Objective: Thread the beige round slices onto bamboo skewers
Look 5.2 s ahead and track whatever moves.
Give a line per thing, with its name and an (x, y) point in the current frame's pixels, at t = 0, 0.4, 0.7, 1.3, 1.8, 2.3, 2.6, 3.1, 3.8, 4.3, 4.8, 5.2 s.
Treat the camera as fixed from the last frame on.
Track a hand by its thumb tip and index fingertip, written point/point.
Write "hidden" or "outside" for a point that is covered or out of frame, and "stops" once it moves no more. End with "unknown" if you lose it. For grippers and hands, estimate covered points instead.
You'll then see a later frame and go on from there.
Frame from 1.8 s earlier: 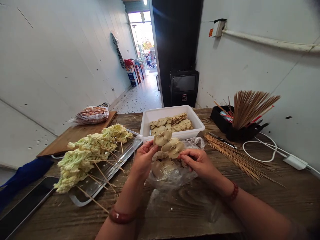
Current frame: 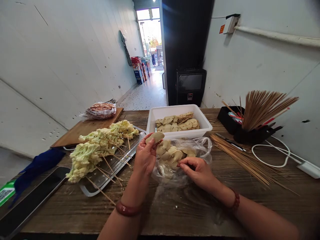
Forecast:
beige round slice: (155, 137) (156, 137) (157, 138) (159, 137) (159, 138) (159, 138) (159, 138) (160, 138) (161, 137) (159, 139) (161, 139) (163, 139)
left hand: (156, 137)/(153, 134) (156, 138)/(153, 134) (158, 138)/(154, 134) (160, 139)/(155, 134) (161, 139)/(156, 134) (158, 139)/(154, 135) (159, 139)/(154, 135) (161, 139)/(156, 134) (159, 139)/(157, 134) (158, 139)/(156, 136) (161, 139)/(157, 137) (162, 139)/(159, 138)

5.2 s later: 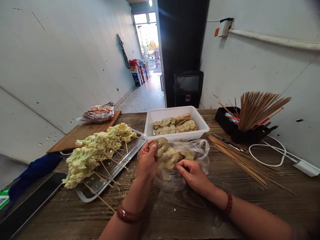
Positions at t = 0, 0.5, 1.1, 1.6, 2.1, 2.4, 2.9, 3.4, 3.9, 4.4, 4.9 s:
bamboo skewer loaded with beige slices: (168, 155) (167, 154) (168, 155) (168, 153) (168, 151) (168, 150) (165, 148) (166, 146) (163, 147) (164, 147) (164, 144)
beige round slice: (161, 142) (159, 142) (161, 142) (161, 141) (161, 139) (162, 138) (157, 139) (158, 136) (153, 137) (155, 137) (156, 135)
left hand: (159, 142)/(156, 140) (158, 142)/(155, 140) (160, 143)/(157, 140) (158, 142)/(158, 139) (161, 142)/(166, 140) (161, 141)/(164, 141) (161, 142)/(161, 140) (160, 141)/(168, 140) stops

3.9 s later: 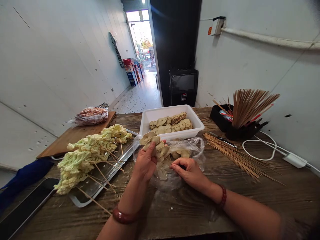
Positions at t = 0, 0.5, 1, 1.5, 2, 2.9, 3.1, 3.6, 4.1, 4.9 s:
bamboo skewer loaded with beige slices: (158, 147) (159, 147) (159, 144) (157, 149) (157, 152) (161, 145) (164, 141) (162, 143) stops
beige round slice: (149, 138) (150, 138) (151, 136) (147, 139) (149, 142) (155, 135) (159, 131) (156, 134) stops
left hand: (156, 141)/(159, 140) (160, 142)/(161, 142) (157, 142)/(161, 140) (150, 139)/(152, 139) (152, 141)/(154, 140) (151, 139)/(158, 138) (162, 145)/(167, 143) (168, 148)/(169, 148) (171, 150)/(171, 149) (165, 145)/(167, 143)

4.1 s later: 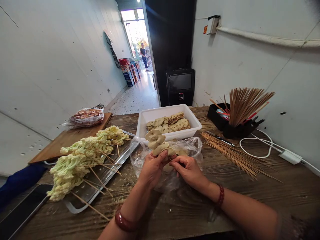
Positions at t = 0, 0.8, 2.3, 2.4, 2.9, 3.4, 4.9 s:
bamboo skewer loaded with beige slices: (160, 145) (161, 145) (160, 151) (160, 151) (159, 155) (160, 152) (160, 151)
beige round slice: (154, 135) (154, 135) (151, 139) (151, 139) (150, 142) (152, 140) (149, 139)
left hand: (168, 151)/(168, 150) (162, 146)/(164, 144) (158, 145)/(160, 144) (159, 146)/(161, 144) (146, 141)/(149, 141) (149, 141)/(151, 140) (165, 149)/(159, 142)

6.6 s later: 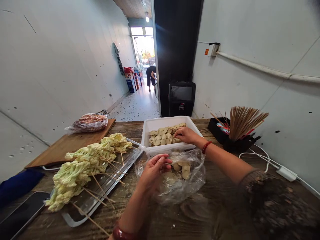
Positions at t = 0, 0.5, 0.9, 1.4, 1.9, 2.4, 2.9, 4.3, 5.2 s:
thin bamboo skewer: hidden hidden hidden hidden hidden hidden hidden (208, 172) (219, 187)
left hand: (166, 157)/(168, 157) (167, 158)/(169, 157) (166, 157)/(168, 157) (166, 157)/(168, 157) (166, 157)/(168, 156) (173, 160)/(174, 158) (178, 163)/(176, 161) (184, 172)/(186, 171) (175, 162)/(171, 161)
right hand: (177, 137)/(175, 138) (177, 137)/(174, 137) (178, 138)/(176, 139) (179, 131)/(177, 132) (178, 134)/(175, 135) (190, 160)/(185, 162) (216, 154)/(213, 154) (194, 160)/(192, 162) (196, 162)/(193, 164)

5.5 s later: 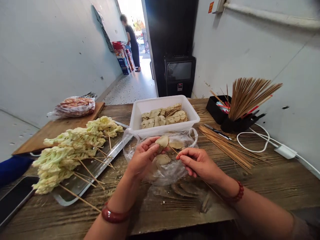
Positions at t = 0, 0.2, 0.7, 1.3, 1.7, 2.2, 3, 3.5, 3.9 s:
thin bamboo skewer: (196, 171) (198, 173) (198, 176) (198, 180) (199, 180) (199, 180) (197, 178) stops
left hand: (161, 146)/(161, 139) (162, 147)/(162, 141) (163, 146)/(163, 140) (163, 147)/(162, 140) (164, 147)/(162, 140) (166, 148)/(164, 141) (166, 149)/(165, 143) (167, 150)/(166, 145) (168, 150)/(167, 146)

